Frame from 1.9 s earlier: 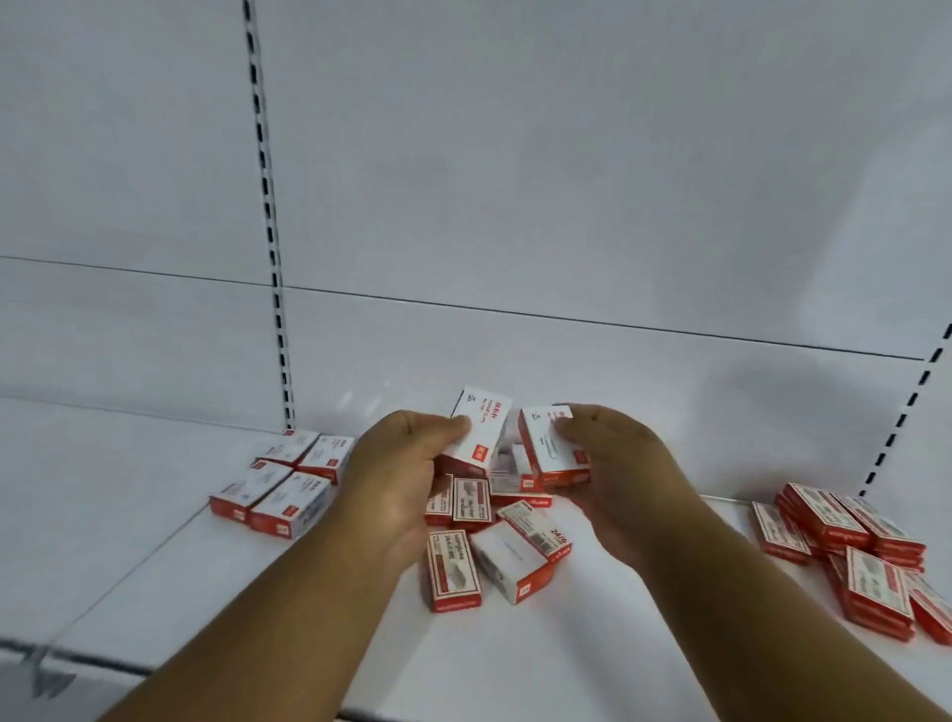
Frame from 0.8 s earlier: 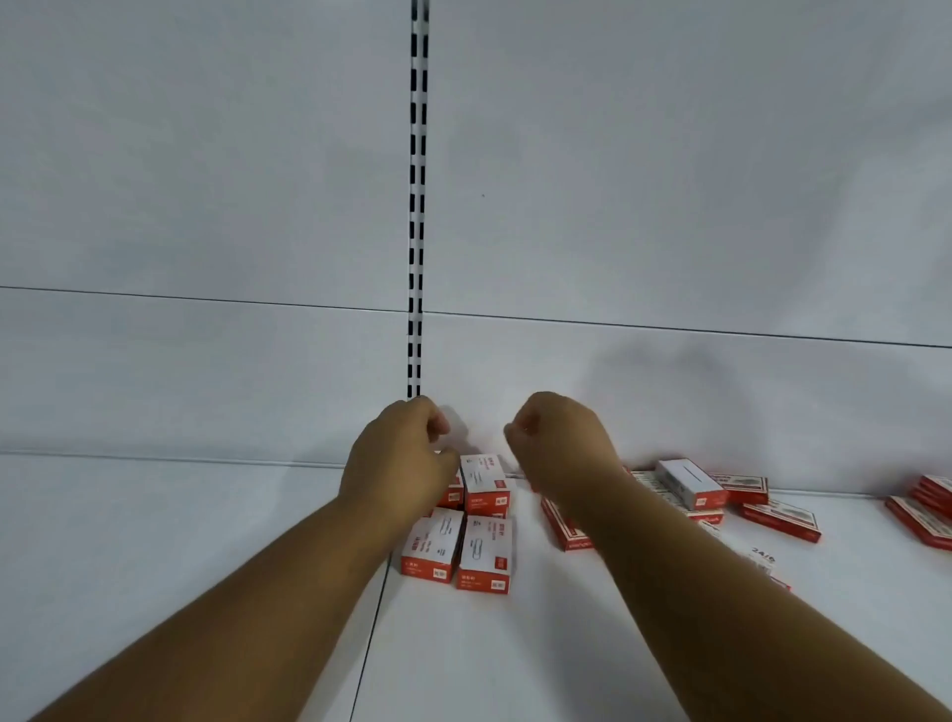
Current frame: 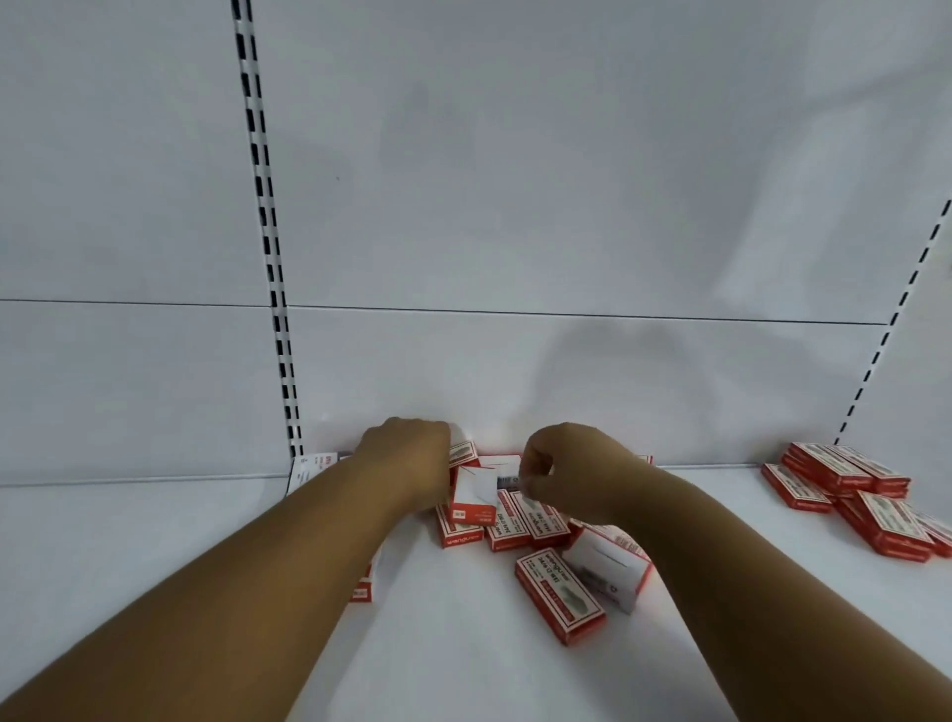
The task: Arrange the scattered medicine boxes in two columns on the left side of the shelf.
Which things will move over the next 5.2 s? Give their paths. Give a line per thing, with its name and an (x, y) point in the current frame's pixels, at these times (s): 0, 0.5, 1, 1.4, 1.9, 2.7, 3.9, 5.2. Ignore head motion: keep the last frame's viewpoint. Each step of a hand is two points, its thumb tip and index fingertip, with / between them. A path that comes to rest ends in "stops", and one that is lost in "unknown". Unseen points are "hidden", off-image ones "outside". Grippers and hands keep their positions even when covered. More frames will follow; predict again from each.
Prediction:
flat red-bordered box: (463, 451) (467, 454) (470, 440) (475, 448) (450, 439) (702, 469) (902, 507) (893, 507)
flat red-bordered box: (559, 594) (559, 594) (546, 595) (553, 466) (548, 460) (818, 507) (895, 466) hidden
flat red-bordered box: (628, 467) (628, 467) (628, 467) (628, 467) (628, 467) (628, 467) (628, 467) (647, 435)
left hand: (440, 477)/(448, 456) (454, 466)/(452, 458) (475, 458)/(453, 411) (478, 468)/(458, 429) (468, 455)/(453, 408) (700, 470)/(699, 441) (888, 478)/(869, 479) (649, 458)/(647, 394)
right hand: (523, 478)/(526, 480) (529, 473)/(520, 484) (515, 560)/(534, 525) (517, 461)/(543, 428) (574, 431)/(554, 442) (810, 500)/(835, 478) (933, 477)/(930, 477) (673, 460)/(673, 421)

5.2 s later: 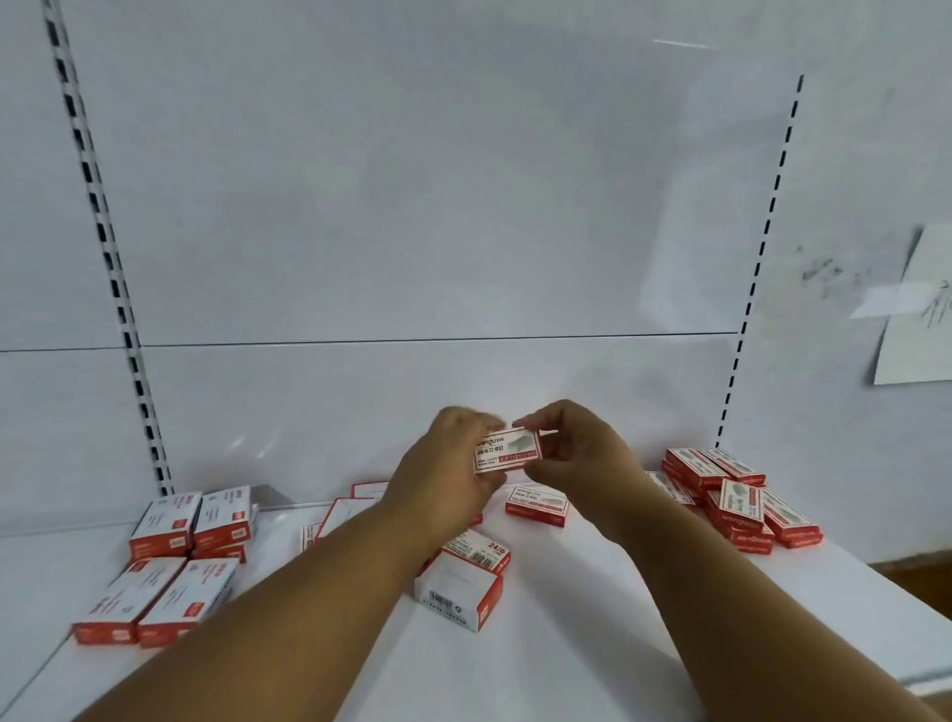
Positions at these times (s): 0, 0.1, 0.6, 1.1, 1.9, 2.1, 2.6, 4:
white and red box: (345, 517) (345, 517) (345, 517) (345, 517) (345, 517) (345, 517) (345, 517) (362, 459)
white and red box: (458, 487) (458, 487) (458, 487) (458, 487) (458, 487) (458, 487) hidden (481, 457)
flat red-bordered box: (507, 450) (510, 450) (534, 436) (714, 434) (725, 449) (729, 452) (723, 453) hidden
flat red-bordered box: (537, 505) (537, 505) (594, 464) (785, 439) (745, 449) (748, 447) (758, 449) hidden
left hand: (506, 472)/(504, 410) (509, 469)/(506, 424) (550, 453)/(522, 426) (686, 437)/(701, 420) (695, 443)/(684, 452) (698, 437)/(677, 450) (510, 461)/(508, 451) (359, 460)/(372, 437)
right hand: (528, 472)/(524, 434) (530, 478)/(531, 424) (608, 491)/(598, 471) (796, 444)/(781, 446) (740, 443)/(744, 445) (733, 437)/(732, 437) (552, 442)/(552, 433) (494, 410)/(467, 464)

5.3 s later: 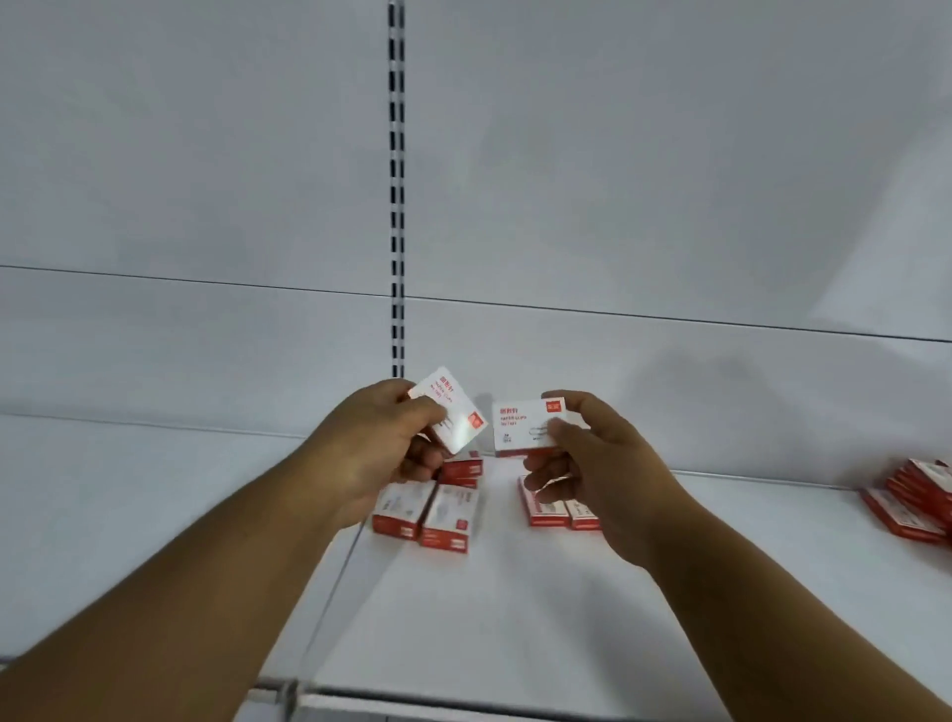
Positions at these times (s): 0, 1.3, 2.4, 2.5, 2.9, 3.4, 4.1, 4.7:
white and red box: (448, 409) hidden (397, 484) stops
white and red box: (530, 424) (465, 502) stops
flat red-bordered box: (543, 506) (543, 506) (554, 421) (570, 411) (786, 467) outside outside hidden
flat red-bordered box: (582, 515) hidden (615, 414) (634, 400) (890, 461) outside outside hidden
left hand: (436, 413)/(447, 412) (494, 452)/(489, 444) (580, 451)/(563, 380) (600, 444)/(579, 366) (816, 507)/(810, 402) outside outside (754, 500)/(754, 465)
right hand: (553, 422)/(533, 405) (517, 443)/(528, 454) (600, 452)/(612, 369) (616, 433)/(635, 352) (864, 483)/(890, 434) outside outside (801, 483)/(781, 448)

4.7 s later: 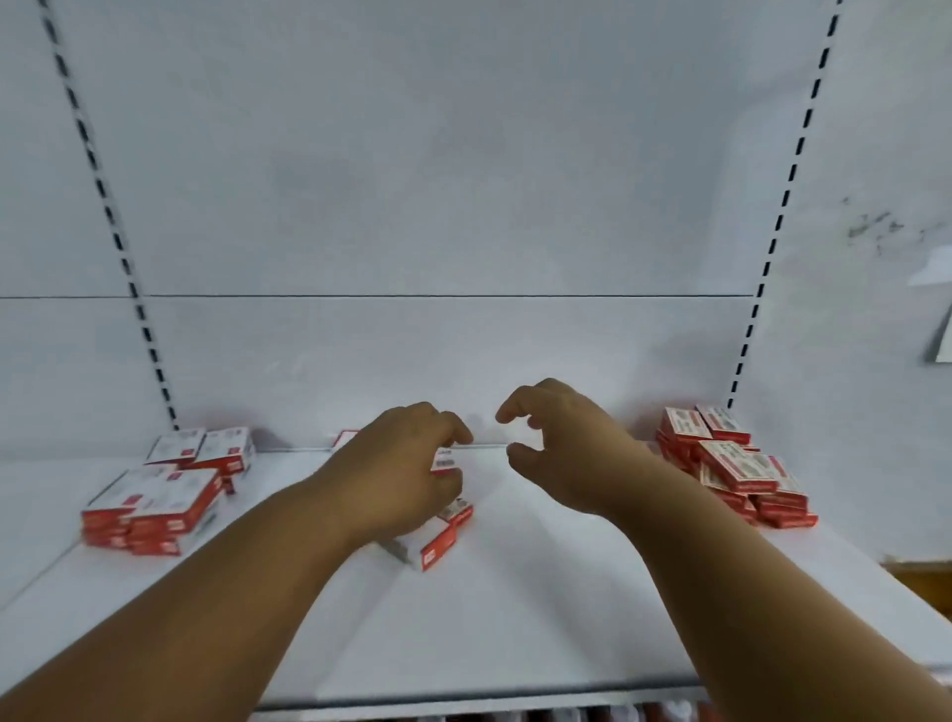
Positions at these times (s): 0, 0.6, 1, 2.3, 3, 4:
flat red-bordered box: hidden hidden (374, 488) (619, 456) (667, 396) hidden
flat red-bordered box: (457, 512) (457, 512) (418, 488) (723, 458) (737, 402) hidden
left hand: (464, 465)/(476, 431) (378, 527)/(406, 480) (380, 510)/(385, 480) (633, 456)/(636, 434) (658, 398)/(650, 388) (631, 391)/(627, 393)
right hand: (505, 443)/(495, 411) (432, 486)/(429, 473) (424, 497)/(446, 499) (739, 470)/(726, 443) (752, 397)/(766, 405) (686, 360)/(690, 362)

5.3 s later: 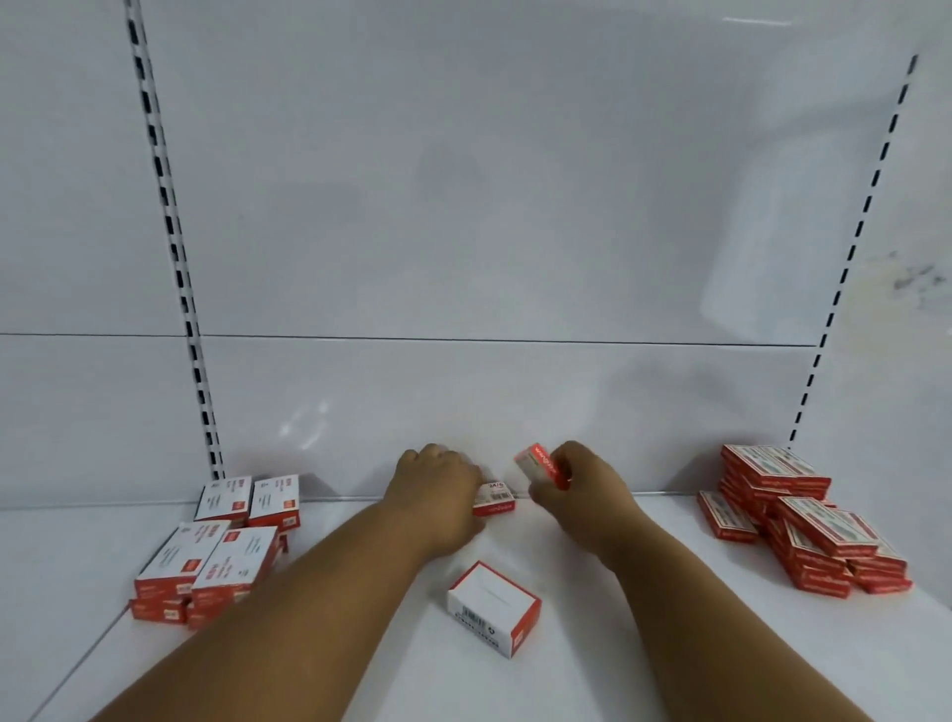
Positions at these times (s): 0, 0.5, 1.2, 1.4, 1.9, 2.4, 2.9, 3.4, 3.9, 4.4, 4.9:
white and red box: (412, 494) (412, 494) (412, 494) (412, 494) (412, 494) (412, 494) (412, 494) (412, 494) (446, 489) (426, 474) (412, 460)
white and red box: (492, 607) (492, 607) (492, 607) (492, 607) (492, 607) (492, 607) (492, 607) (475, 548) (522, 470) (530, 440) (489, 444)
flat red-bordered box: (492, 496) (501, 452) (567, 442) (665, 479) (727, 530) hidden hidden hidden hidden hidden hidden
flat red-bordered box: (540, 466) (570, 442) (602, 426) (704, 443) (742, 483) (735, 529) stops
left hand: (484, 512)/(490, 475) (480, 449)/(486, 429) (570, 459)/(573, 448) (665, 491)/(672, 486) (732, 538)/(733, 541) (700, 533)/(703, 537) (553, 502)/(555, 481) (404, 544)/(435, 523) (437, 513)/(435, 482) (401, 438)/(436, 455) (407, 478)/(416, 433)
right hand: (536, 487)/(547, 479) (576, 444)/(554, 443) (614, 431)/(629, 417) (719, 437)/(723, 438) (766, 483)/(764, 493) (769, 495)/(740, 493) (592, 480)/(577, 456) (464, 556)/(483, 547) (534, 434)/(490, 456) (538, 419)/(499, 427) (484, 444)/(493, 428)

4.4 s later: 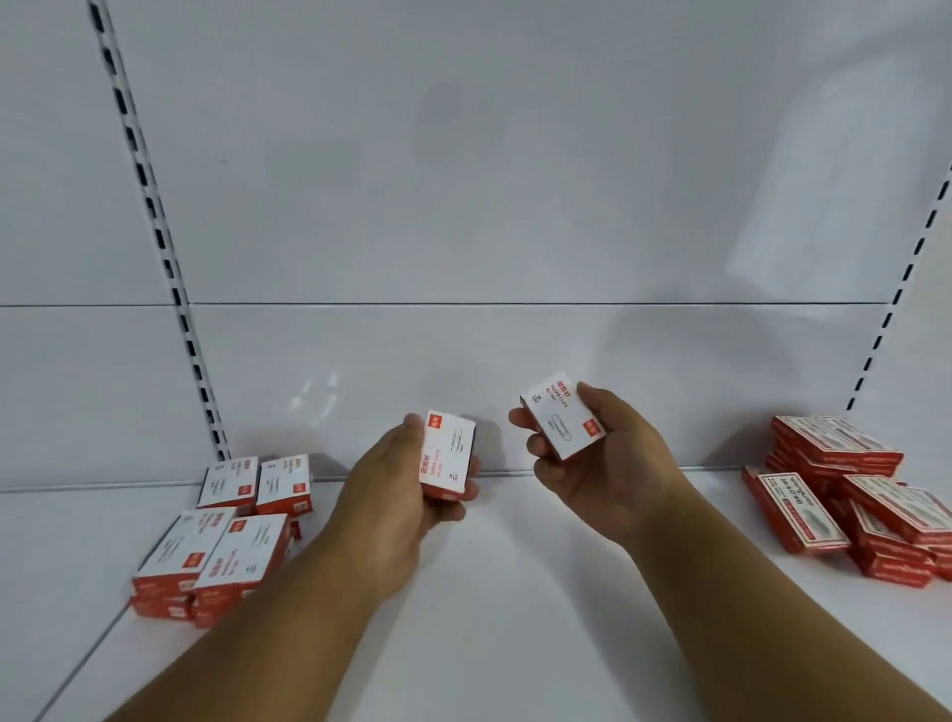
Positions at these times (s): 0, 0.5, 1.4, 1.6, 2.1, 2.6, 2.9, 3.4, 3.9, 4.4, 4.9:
white and red box: (184, 548) (184, 548) (184, 548) (184, 548) (180, 545) (124, 517) (158, 567) (331, 586) (345, 697) outside outside
white and red box: (242, 555) (242, 555) (242, 555) (242, 555) (241, 555) (283, 517) (348, 559) (473, 600) (447, 687) (483, 697) (466, 715)
white and red box: (446, 454) (431, 439) (222, 464) (222, 466) (214, 469) stops
white and red box: (562, 415) (517, 421) (293, 460) (286, 464) (274, 466) stops
left hand: (417, 416)/(457, 433) (426, 460)/(434, 411) (227, 464)/(234, 435) (226, 459)/(235, 431) (196, 541)/(192, 539) (130, 515)/(112, 487) (156, 560)/(155, 531) (339, 592)/(315, 535) (345, 674)/(285, 654) outside/(390, 686) outside/(366, 693)
right hand: (571, 393)/(527, 401) (512, 421)/(520, 403) (281, 433)/(302, 429) (270, 431)/(298, 421) (209, 548)/(256, 516) (267, 529)/(284, 479) (313, 571)/(358, 515) (470, 594)/(491, 576) (427, 685)/(438, 634) outside/(447, 653) outside/(437, 666)

